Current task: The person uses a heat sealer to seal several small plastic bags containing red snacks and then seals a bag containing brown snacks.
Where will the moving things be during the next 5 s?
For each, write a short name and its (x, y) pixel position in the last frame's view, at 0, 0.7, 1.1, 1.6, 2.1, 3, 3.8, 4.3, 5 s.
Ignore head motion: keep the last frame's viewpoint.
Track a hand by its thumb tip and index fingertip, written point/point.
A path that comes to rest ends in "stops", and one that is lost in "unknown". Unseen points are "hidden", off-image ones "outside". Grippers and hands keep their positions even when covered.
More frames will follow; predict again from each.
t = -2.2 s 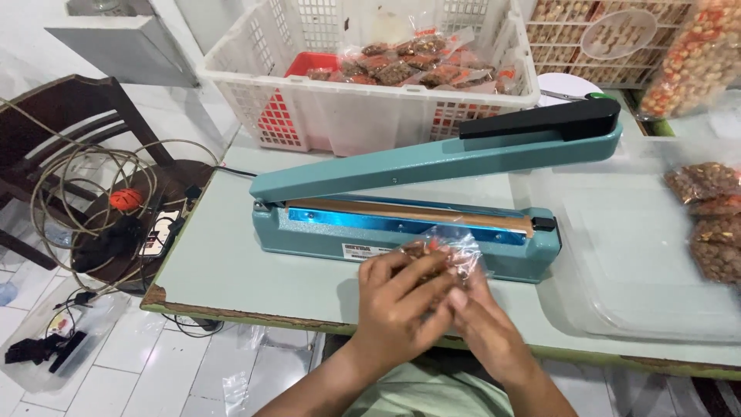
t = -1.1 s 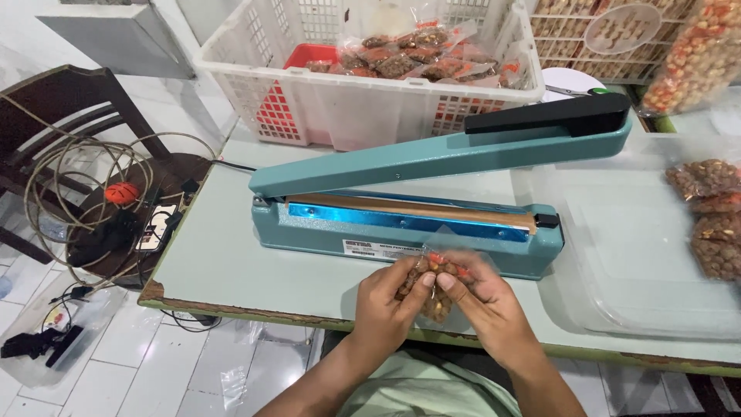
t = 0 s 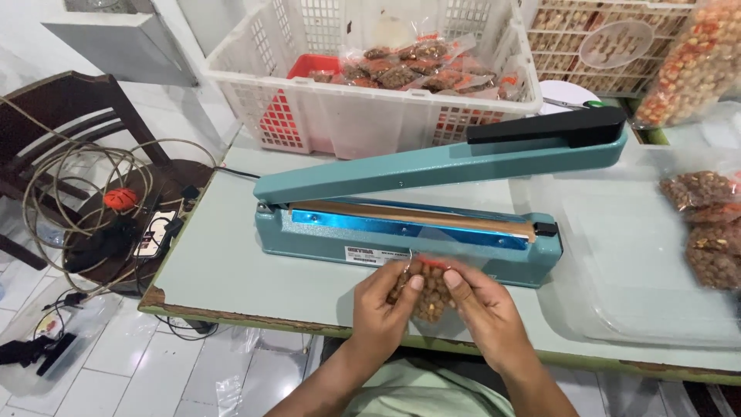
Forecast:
small clear bag of brown snacks: (427, 286) (549, 151) hidden hidden hidden hidden hidden hidden hidden
small clear bag of red and brown snacks: hidden hidden hidden outside outside outside (421, 269) (429, 280) (426, 286)
left hand: (417, 280)/(422, 269) (423, 322)/(422, 282) (416, 316)/(423, 278) (432, 297)/(433, 280) (426, 300)/(423, 282) (436, 309)/(436, 297) (424, 285)/(418, 260) (421, 299)/(416, 275) (423, 305)/(419, 290)
right hand: (451, 278)/(427, 260) (613, 85)/(579, 87) outside (662, 241)/(637, 201) outside outside (438, 295)/(436, 276) (431, 301)/(431, 281) (429, 308)/(433, 317)

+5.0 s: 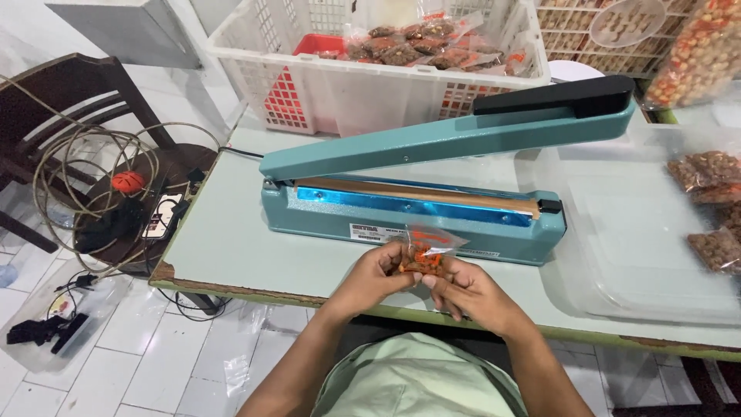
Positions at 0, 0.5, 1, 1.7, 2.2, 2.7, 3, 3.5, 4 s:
left hand: (423, 277)/(420, 262) (426, 278)/(422, 266) (428, 271)/(424, 271) (425, 268)/(421, 268) (425, 264)/(419, 271) (426, 272)/(413, 276) (428, 274)/(421, 273) (430, 274)/(426, 276) (428, 274)/(425, 269)
right hand: (429, 280)/(433, 289) (428, 274)/(429, 279) (429, 276)/(437, 289) (430, 273)/(433, 276) (434, 273)/(433, 268) (423, 272)/(440, 272) (428, 276)/(436, 273) (432, 272)/(423, 258) (430, 273)/(429, 265)

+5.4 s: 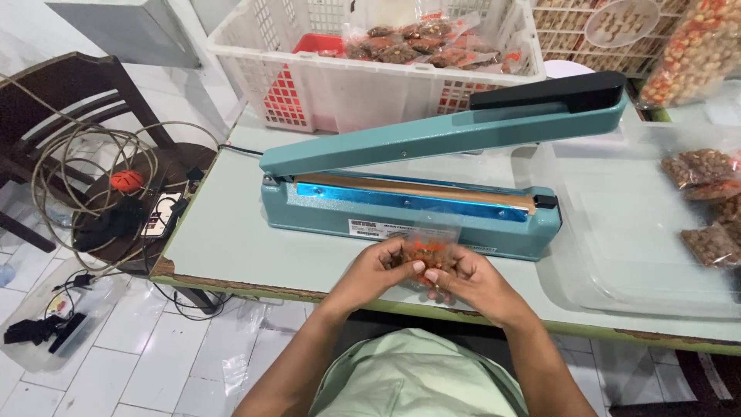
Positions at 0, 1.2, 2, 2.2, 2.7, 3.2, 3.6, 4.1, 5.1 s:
small clear bag of red and brown snacks: (427, 255) (432, 236) (429, 237) (429, 238) (430, 244) (421, 248) (420, 248) (413, 244) (397, 230)
left hand: (427, 266)/(423, 259) (426, 240)/(422, 237) (418, 247)/(413, 243) (421, 246)/(417, 244) (420, 250)/(416, 246) (425, 248)/(424, 241) (416, 241)/(419, 234) (421, 237)/(422, 235) (400, 220)/(400, 220)
right hand: (429, 273)/(431, 269) (433, 257)/(426, 240) (429, 256)/(432, 257) (428, 256)/(430, 255) (435, 249)/(429, 241) (430, 252)/(422, 252) (439, 245)/(430, 236) (428, 254)/(428, 238) (415, 218)/(394, 202)

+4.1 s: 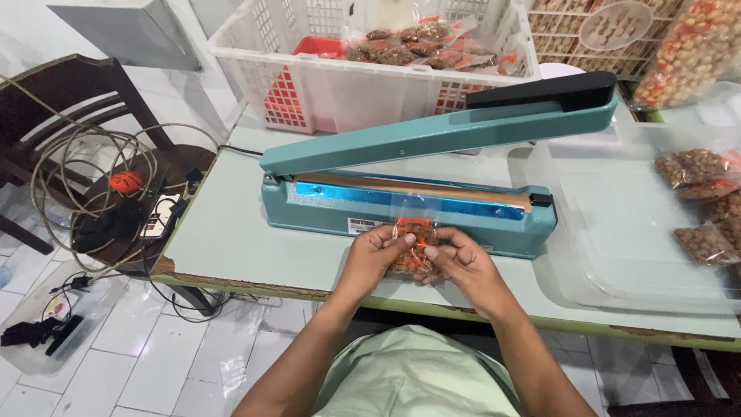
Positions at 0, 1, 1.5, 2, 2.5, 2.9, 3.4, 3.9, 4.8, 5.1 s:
small clear bag of red and brown snacks: (412, 242) (396, 228) (384, 225) (385, 209) (384, 212) (386, 213) (387, 210) (388, 208) (398, 216) (418, 236)
left hand: (420, 235)/(421, 233) (399, 218)/(399, 218) (384, 217)/(386, 219) (376, 217)/(378, 217) (384, 225)/(383, 226) (387, 226)/(386, 227) (387, 225)/(384, 227) (387, 218)/(385, 220) (394, 232)/(390, 230) (411, 258)/(401, 255)
right hand: (427, 251)/(427, 237) (414, 215)/(394, 200) (379, 198)/(362, 182) (382, 182)/(372, 178) (375, 202)/(375, 171) (386, 204)/(390, 167) (394, 188)/(404, 164) (426, 215)/(400, 207) (432, 228)/(431, 220) (420, 254)/(415, 257)

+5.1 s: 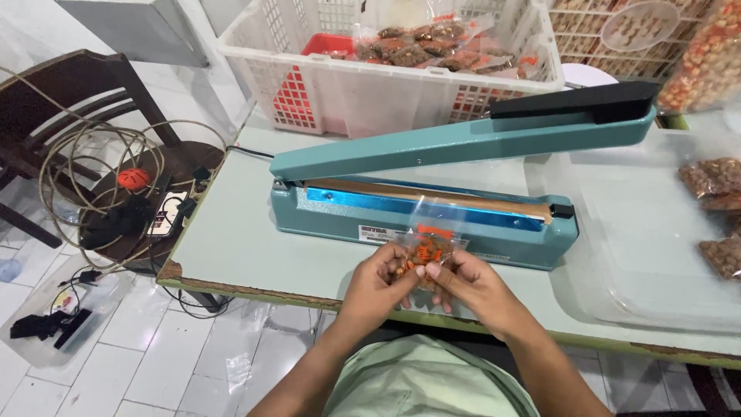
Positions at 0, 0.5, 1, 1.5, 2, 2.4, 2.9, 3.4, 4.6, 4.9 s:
small clear bag of red and brown snacks: (430, 248) (425, 255) (409, 240) (395, 234) (393, 221) stops
teal heat sealer arm with black handle: (461, 140) (461, 140) (461, 140) (461, 140) (461, 140) (461, 140) (461, 140) (461, 140) (426, 179) (426, 182)
left hand: (423, 271)/(412, 267) (420, 253)/(422, 258) (400, 233)/(411, 237) (388, 217)/(398, 225) (385, 232)/(382, 226) (385, 231)/(379, 224) (387, 233)/(379, 227) (387, 232)/(379, 227) (382, 228)/(377, 225) (382, 228)/(374, 226)
right hand: (432, 267)/(426, 270) (432, 257)/(417, 264) (442, 243)/(441, 235) (393, 214)/(377, 191) (398, 202)/(383, 193) (397, 192)/(383, 184) (418, 179)/(417, 177) (425, 184)/(426, 169) (516, 128)/(520, 151) (515, 137)/(517, 158)

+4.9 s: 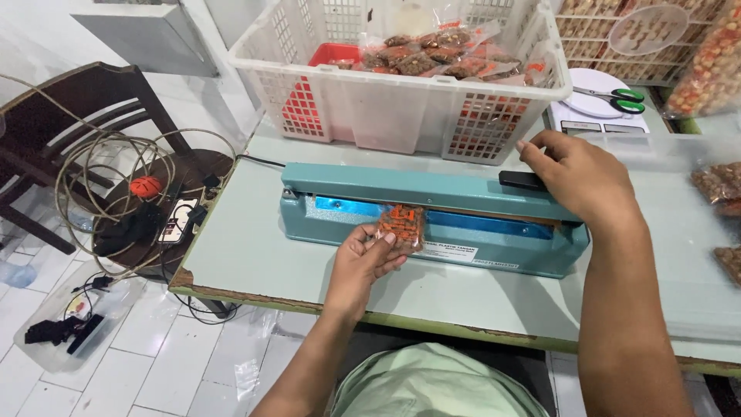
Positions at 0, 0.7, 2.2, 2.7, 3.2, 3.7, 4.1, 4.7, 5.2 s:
right hand: (524, 143)/(525, 164) (525, 142)/(524, 165) (522, 139)/(524, 156) (520, 133)/(523, 153) (519, 131)/(522, 150) (541, 186)/(542, 196) (546, 195)/(547, 204) (551, 202)/(553, 212) (552, 208)/(554, 218)

